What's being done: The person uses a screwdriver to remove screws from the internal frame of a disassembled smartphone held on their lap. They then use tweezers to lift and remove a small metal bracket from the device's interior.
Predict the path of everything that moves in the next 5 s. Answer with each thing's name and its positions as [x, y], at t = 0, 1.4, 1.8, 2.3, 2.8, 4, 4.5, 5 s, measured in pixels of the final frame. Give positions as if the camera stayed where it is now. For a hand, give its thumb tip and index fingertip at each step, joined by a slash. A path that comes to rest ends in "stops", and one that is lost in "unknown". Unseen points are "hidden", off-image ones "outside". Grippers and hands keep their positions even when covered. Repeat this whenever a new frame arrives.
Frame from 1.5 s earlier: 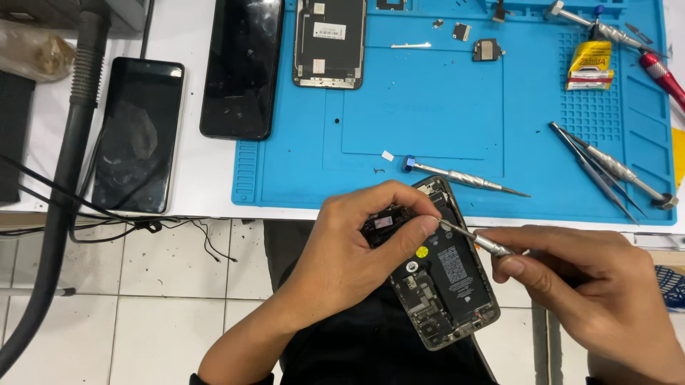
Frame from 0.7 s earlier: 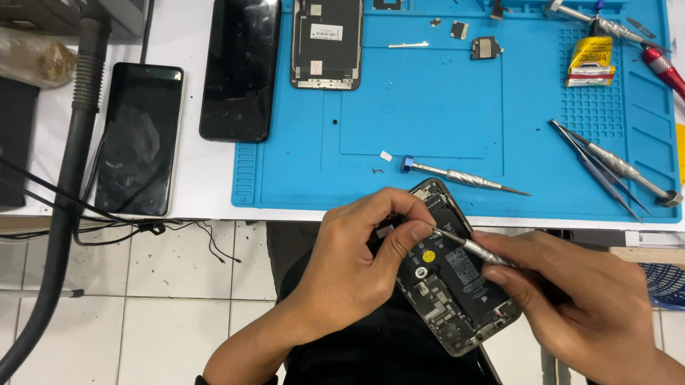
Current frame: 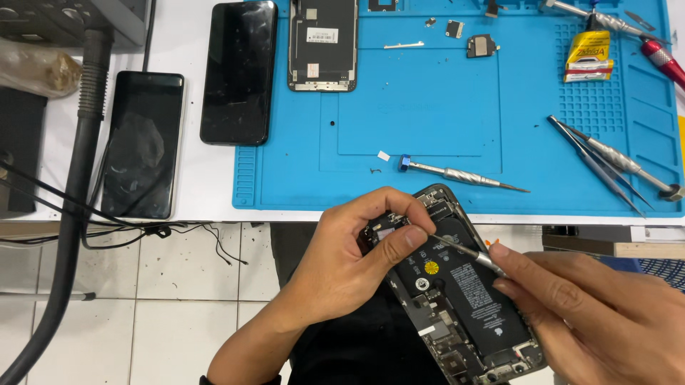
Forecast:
opened smartphone with exposed battery: [458, 294] [457, 300] [451, 288] [449, 281] [449, 282] [444, 262] [459, 274] [458, 283]
silver screwdriver with green cap: [512, 276] [508, 286] [509, 284] [509, 283] [508, 287] [511, 280] [536, 245] [545, 260]
left hand: [423, 229]/[429, 228] [431, 246]/[423, 241] [431, 243]/[421, 241] [430, 241]/[423, 240] [432, 247]/[422, 244] [432, 243]/[427, 228] [425, 230]/[426, 207] [418, 246]/[444, 194]
right hand: [510, 289]/[492, 240] [503, 301]/[485, 254] [506, 300]/[487, 251] [507, 294]/[489, 247] [507, 298]/[487, 251] [500, 296]/[490, 247] [482, 248]/[506, 279] [489, 259]/[498, 284]

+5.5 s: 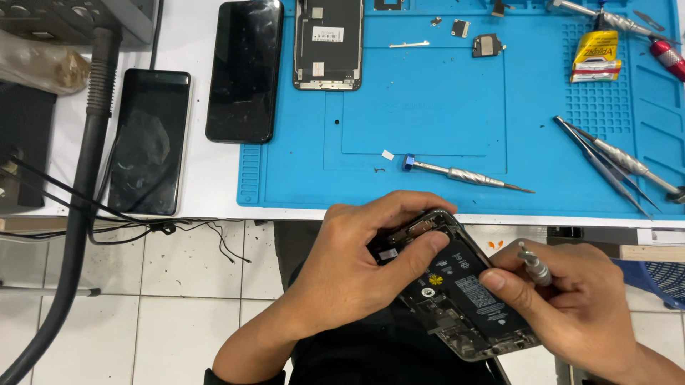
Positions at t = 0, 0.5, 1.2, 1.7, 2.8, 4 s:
opened smartphone with exposed battery: [456, 287] [457, 289] [426, 238] [422, 237] stops
silver screwdriver with green cap: [539, 272] [536, 268] [539, 247] [524, 236] [512, 224] [520, 222]
left hand: [440, 237]/[450, 213] [436, 234]/[451, 211] [412, 193]/[419, 177] [412, 192]/[419, 182] [411, 194]/[415, 178] [409, 193]/[415, 189]
right hand: [481, 268]/[502, 297] [483, 270]/[496, 292] [576, 275]/[551, 255] [536, 253]/[525, 235] [495, 265]/[512, 213] [488, 259]/[510, 204]

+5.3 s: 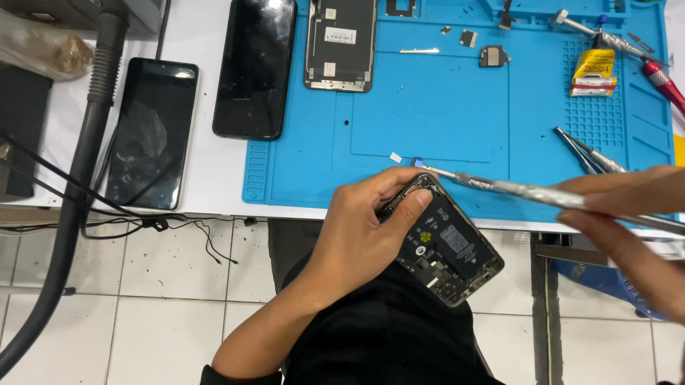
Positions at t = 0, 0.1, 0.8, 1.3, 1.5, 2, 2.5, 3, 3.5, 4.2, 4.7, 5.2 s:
opened smartphone with exposed battery: [439, 241] [440, 250] [469, 263] [438, 254] [439, 254] [433, 267] [450, 288] [424, 282] [356, 250] [388, 237] [397, 242] [397, 247]
silver screwdriver with green cap: [573, 202] [613, 188] [555, 246] [626, 149] [567, 51] [536, 45] [634, 177] [561, 134] [473, 120] [511, 223] [515, 229] [517, 234]
small black and silver speaker module: [492, 57] [492, 57] [492, 57] [492, 57] [492, 57] [490, 50] [546, 153] [519, 129] [515, 129] [507, 131] stops
left hand: [427, 194]/[437, 181] [429, 197]/[438, 183] [443, 217]/[460, 185] [434, 213]/[439, 189] [436, 212]/[441, 190] [431, 229]/[439, 201] [446, 247]/[454, 232] [428, 236]/[437, 206] [348, 212]/[334, 149] [399, 207]/[400, 189] [408, 209]/[405, 205] [413, 220]/[409, 217]
right hand: [534, 218]/[523, 196] [598, 201]/[569, 207] [501, 246]/[527, 278] [566, 133]/[550, 129] [522, 67]/[523, 44] [493, 61]/[500, 37] [543, 172]/[553, 132] [522, 143]/[531, 124] [453, 118]/[450, 104] [513, 222]/[481, 202] [513, 227]/[484, 210] [513, 239]/[485, 217]

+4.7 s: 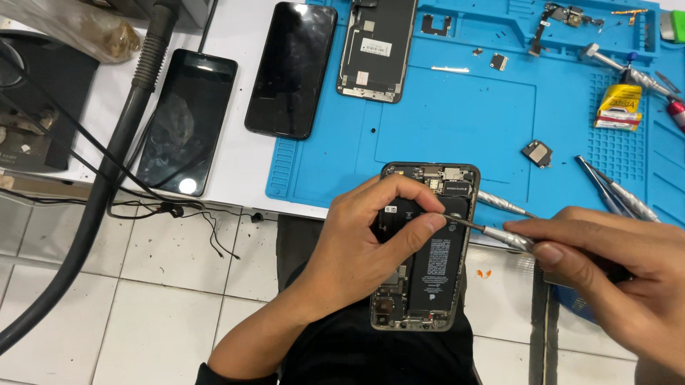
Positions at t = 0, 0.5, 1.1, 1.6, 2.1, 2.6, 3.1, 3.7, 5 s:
opened smartphone with exposed battery: [425, 247] [424, 252] [426, 255] [432, 256] [435, 285] [425, 299] [424, 309] [423, 310] [426, 304]
silver screwdriver with green cap: [538, 248] [540, 253] [539, 255] [559, 261] [564, 271] [561, 285] [545, 304] [541, 299] [533, 290]
left hand: [439, 217]/[435, 213] [443, 228]/[438, 224] [448, 232]/[443, 227] [441, 233]/[451, 215] [437, 232]/[460, 184] [433, 228]/[459, 218] [435, 239]/[469, 232] [439, 240]/[469, 232] [433, 235]/[468, 229]
right hand: [537, 246]/[507, 227] [536, 257]/[508, 233] [532, 256]/[502, 236] [549, 265]/[528, 236] [575, 279]/[574, 270] [559, 296]/[564, 286] [543, 321]/[534, 301] [542, 315]/[532, 297] [531, 311]/[522, 263]

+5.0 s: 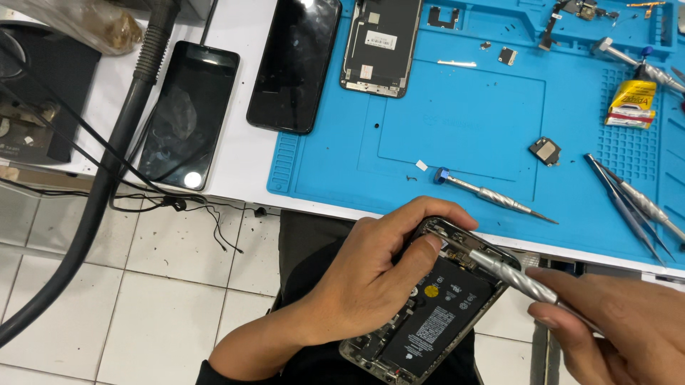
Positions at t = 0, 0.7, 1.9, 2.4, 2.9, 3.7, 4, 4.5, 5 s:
opened smartphone with exposed battery: [428, 305] [427, 301] [431, 301] [430, 302] [436, 302] [433, 304] [414, 286] [406, 273] [392, 269]
silver screwdriver with green cap: [538, 291] [531, 283] [531, 281] [530, 278] [532, 284] [528, 279] [637, 213] [630, 102] [624, 98]
left hand: [437, 234]/[473, 228] [432, 231]/[471, 216] [430, 233]/[468, 221] [429, 232]/[469, 221] [432, 233]/[472, 223] [434, 235]/[471, 224] [409, 210]/[427, 172] [406, 205]/[422, 210] [397, 207]/[408, 207]
right hand: [536, 313]/[527, 264] [529, 303]/[540, 267] [521, 307]/[523, 254] [531, 299]/[529, 267] [514, 294]/[536, 271] [514, 301]/[526, 261] [642, 219]/[634, 198] [629, 96]/[640, 83] [626, 84]/[622, 76]

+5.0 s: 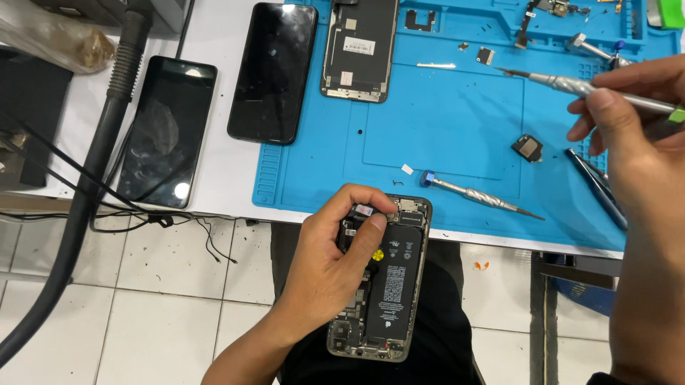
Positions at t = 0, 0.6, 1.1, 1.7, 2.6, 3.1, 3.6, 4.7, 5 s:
opened smartphone with exposed battery: [379, 278] [386, 274] [382, 252] [408, 262] [412, 267] [427, 262] [428, 269] [423, 273] [420, 270]
silver screwdriver with green cap: [597, 94] [496, 118] [533, 170] [534, 220] [529, 228] [535, 243] [530, 249] [533, 254] [536, 255]
left hand: [380, 215]/[392, 215] [381, 223]/[402, 227] [388, 207]/[392, 194] [418, 218]/[417, 220] [423, 224]/[421, 226] [437, 227]/[429, 223] [444, 239]/[434, 228] [443, 244]/[435, 236] [443, 248]/[436, 243]
right hand: [598, 81]/[594, 72] [495, 117]/[495, 111] [546, 175]/[543, 157] [552, 214]/[537, 206] [545, 228]/[534, 217] [568, 257]/[541, 235] [563, 255]/[543, 243] [561, 246]/[533, 240] [559, 247]/[533, 244]

